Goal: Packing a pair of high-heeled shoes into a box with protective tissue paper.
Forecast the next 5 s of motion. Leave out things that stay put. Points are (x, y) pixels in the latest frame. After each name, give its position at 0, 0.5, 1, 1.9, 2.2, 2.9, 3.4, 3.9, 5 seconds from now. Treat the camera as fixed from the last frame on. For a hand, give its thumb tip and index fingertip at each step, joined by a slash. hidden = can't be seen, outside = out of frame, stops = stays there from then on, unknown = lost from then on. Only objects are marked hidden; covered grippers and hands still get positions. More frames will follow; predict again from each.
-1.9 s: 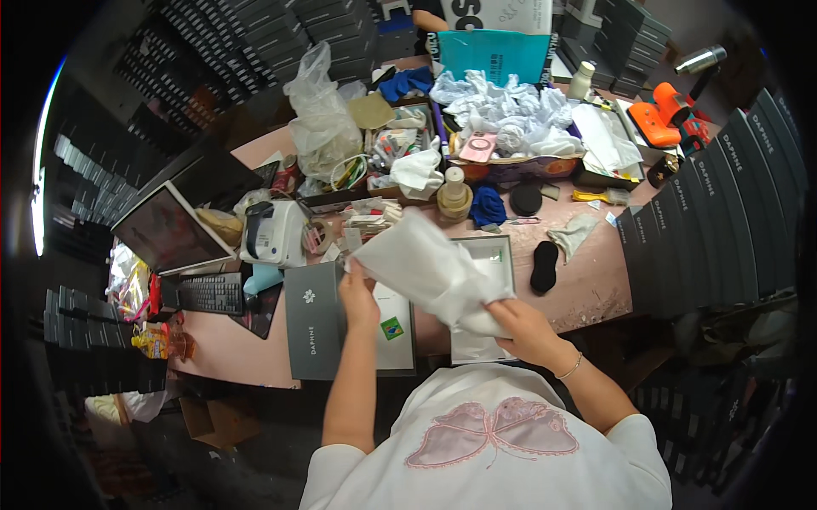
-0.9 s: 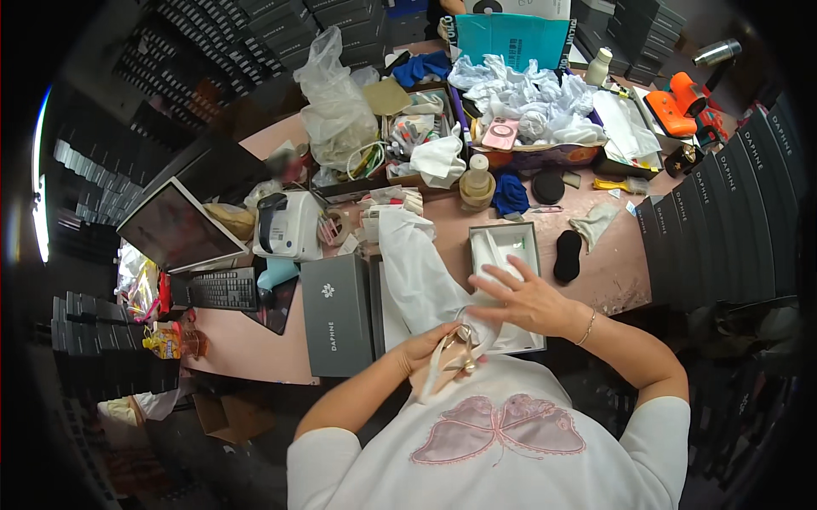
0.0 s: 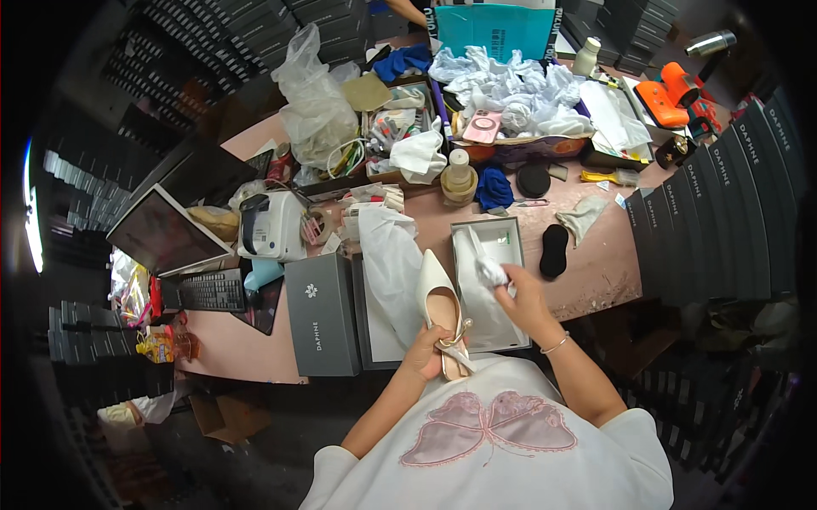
white high-heeled shoe: (442, 312) (450, 309) (448, 334) (453, 328) (450, 324) (442, 322) (413, 305) (426, 305) (442, 295)
crumpled tissue paper wad: (493, 272) (500, 247) (500, 247) (500, 247) (500, 247) (500, 247) (500, 247) (500, 247) (446, 298)
left hand: (448, 332)/(447, 309) (411, 292)/(440, 286) (413, 276)/(425, 276) (420, 270)/(430, 271) (422, 269)/(433, 267) (430, 293)/(433, 283) (407, 277)/(421, 264) (409, 290)/(452, 282) (463, 336)/(441, 293)
right hand: (490, 289)/(492, 270) (423, 298)/(434, 311) (424, 326)/(427, 326) (418, 296)/(429, 297) (443, 331)/(433, 305) (473, 357)/(466, 318) (446, 367)/(442, 354) (455, 371)/(453, 356) (450, 316)/(452, 293)

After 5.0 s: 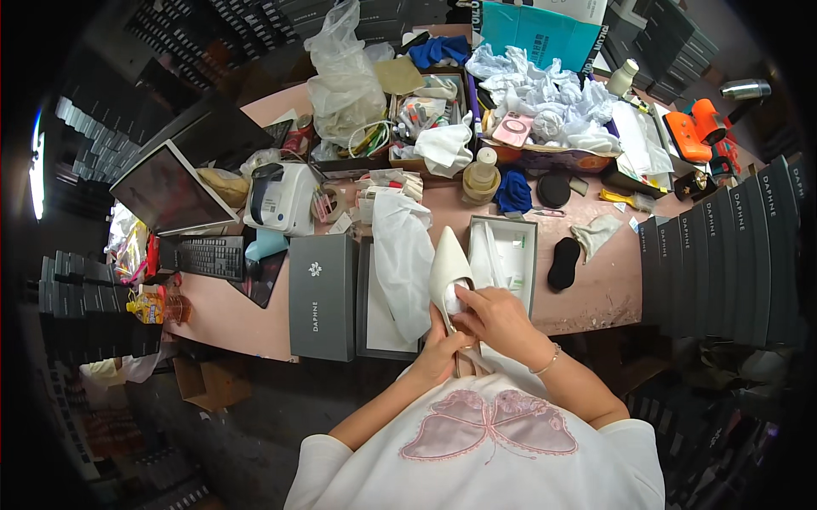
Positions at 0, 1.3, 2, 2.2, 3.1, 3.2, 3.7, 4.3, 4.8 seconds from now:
white high-heeled shoe: (453, 293) (500, 293) (489, 291) (481, 293) (465, 275) (464, 276) (466, 304) (462, 311) (460, 311)
small off-white cleaning cloth: (596, 233) (596, 233) (596, 233) (596, 233) (599, 231) (590, 244) (532, 362) (518, 362) (514, 359)
left hand: (469, 337)/(451, 291) (485, 359)/(485, 347) (494, 368)/(472, 351) (480, 356)/(462, 351) (486, 297)/(486, 292) (489, 297)/(487, 291) (484, 326)/(479, 317) (476, 331)/(474, 324) (474, 331)/(475, 325)
right hand: (458, 315)/(464, 292) (503, 257)/(491, 240) (490, 265)/(495, 239) (486, 266)/(490, 240) (578, 238)/(578, 232) (590, 236)/(589, 232) (542, 364)/(541, 352) (502, 377)/(502, 367) (501, 383)/(501, 376)

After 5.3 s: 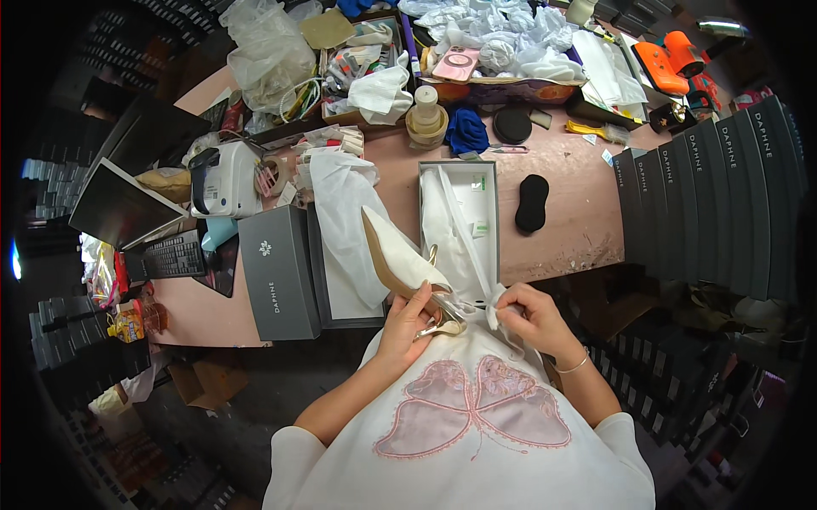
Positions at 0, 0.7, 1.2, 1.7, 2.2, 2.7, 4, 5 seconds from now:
white high-heeled shoe: (410, 270) (410, 260) (390, 241) (351, 237) (338, 224) stops
white high-heeled shoe: hidden hidden hidden hidden hidden hidden (520, 223) (424, 250)
white tissue shoe bag: (442, 227) (442, 227) (442, 227) (442, 227) (414, 219) (400, 218) (428, 233) (444, 211)
small off-white cleaning cloth: (499, 312) (467, 303) (530, 272) (560, 166) stops
left hand: (425, 284)/(428, 280) (419, 282)/(425, 272) (390, 258)/(390, 248) (368, 265)/(342, 245) (431, 272)/(420, 248) (363, 260)/(376, 243) (323, 247)/(344, 231) (410, 249)/(429, 242)
right hand: (501, 314)/(499, 310) (470, 304)/(471, 296) (527, 242)/(524, 235) (460, 250)/(461, 219) (434, 253)/(441, 222) (393, 332)/(386, 324) (515, 229)/(511, 211) (436, 260)/(440, 233)

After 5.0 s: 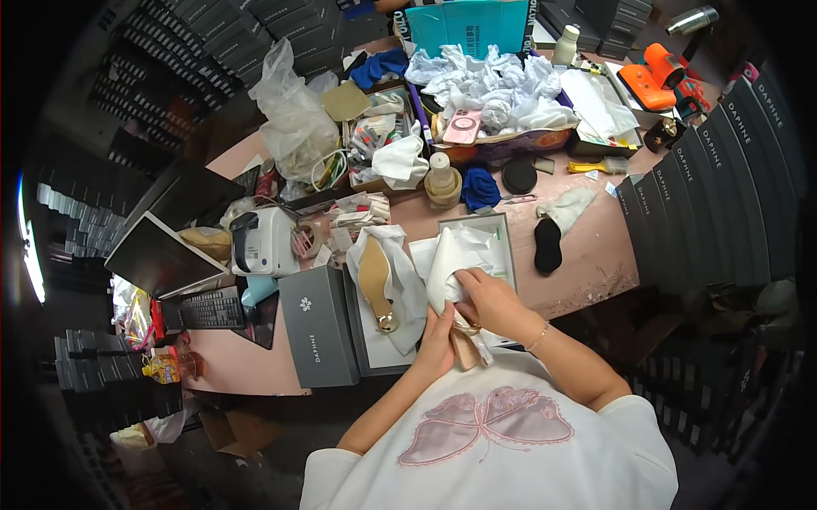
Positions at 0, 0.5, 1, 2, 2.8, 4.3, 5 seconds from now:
white high-heeled shoe: (451, 298) (429, 299) (436, 322) (439, 326) (444, 334) (452, 317) (475, 294)
crumpled tissue paper wad: (456, 288) (456, 274) (471, 251) stops
left hand: (438, 298)/(455, 291) (406, 303)/(437, 294) (403, 270)/(424, 270) (400, 262)/(416, 261) (405, 276)/(418, 277) (418, 266)/(429, 263) (429, 282)/(448, 283)
right hand: (461, 306)/(463, 282) (454, 296)/(450, 271) (411, 327)/(412, 308) (405, 291)/(414, 287) (409, 310)/(423, 297) (478, 370)/(480, 313) (517, 310)/(486, 315)

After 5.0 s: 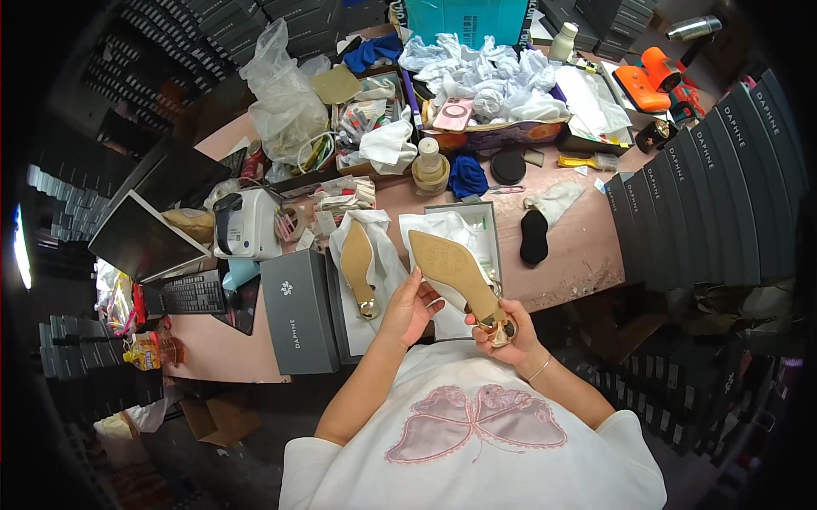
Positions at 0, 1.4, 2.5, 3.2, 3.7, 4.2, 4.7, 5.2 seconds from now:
white high-heeled shoe: (460, 280) (413, 261) (371, 252) (389, 242) (412, 258) (419, 275) (410, 284) (419, 295)
black shoe polishing sponge: (534, 237) (511, 260) (405, 301) (420, 317) (506, 265) (542, 235) stops
left hand: (413, 267)/(431, 269) (411, 276)/(436, 272) (366, 259)/(388, 255) (370, 255)/(415, 242) (398, 258)/(439, 257) (406, 261)/(434, 256) (366, 293)/(376, 275) (419, 315)/(395, 288)
right hand: (502, 298)/(470, 302) (514, 270)/(511, 238) (425, 323)/(406, 301) (444, 329)/(424, 311) (512, 283)/(503, 266) (488, 249)/(480, 230) (448, 310)/(433, 309) (475, 245)/(471, 222)

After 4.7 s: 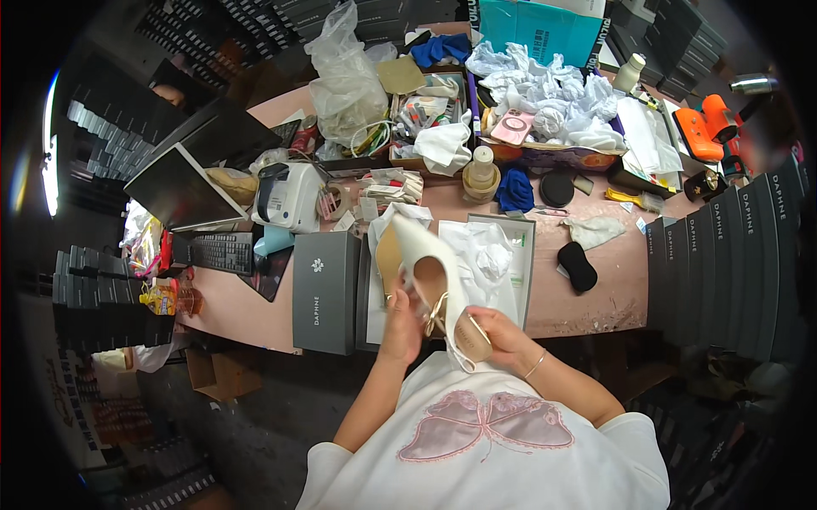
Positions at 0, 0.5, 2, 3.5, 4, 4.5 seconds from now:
white high-heeled shoe: (387, 261) (387, 261) (393, 263) (479, 294) (476, 307) (469, 297)
white high-heeled shoe: (438, 286) (444, 298) (488, 292) hidden hidden hidden
small off-white cleaning cloth: (594, 231) (594, 231) (600, 226) (481, 349) (482, 341) (520, 297)
left hand: (394, 288)/(407, 272) (441, 319)/(423, 287) (398, 285)/(387, 271) (455, 308)/(474, 301) (444, 312)/(479, 310) (426, 303)/(473, 305)
right hand: (469, 320)/(455, 316) (509, 260)/(509, 238) (573, 224)/(579, 227) (488, 349)/(475, 333) (481, 344)/(470, 332) (519, 296)/(514, 288)

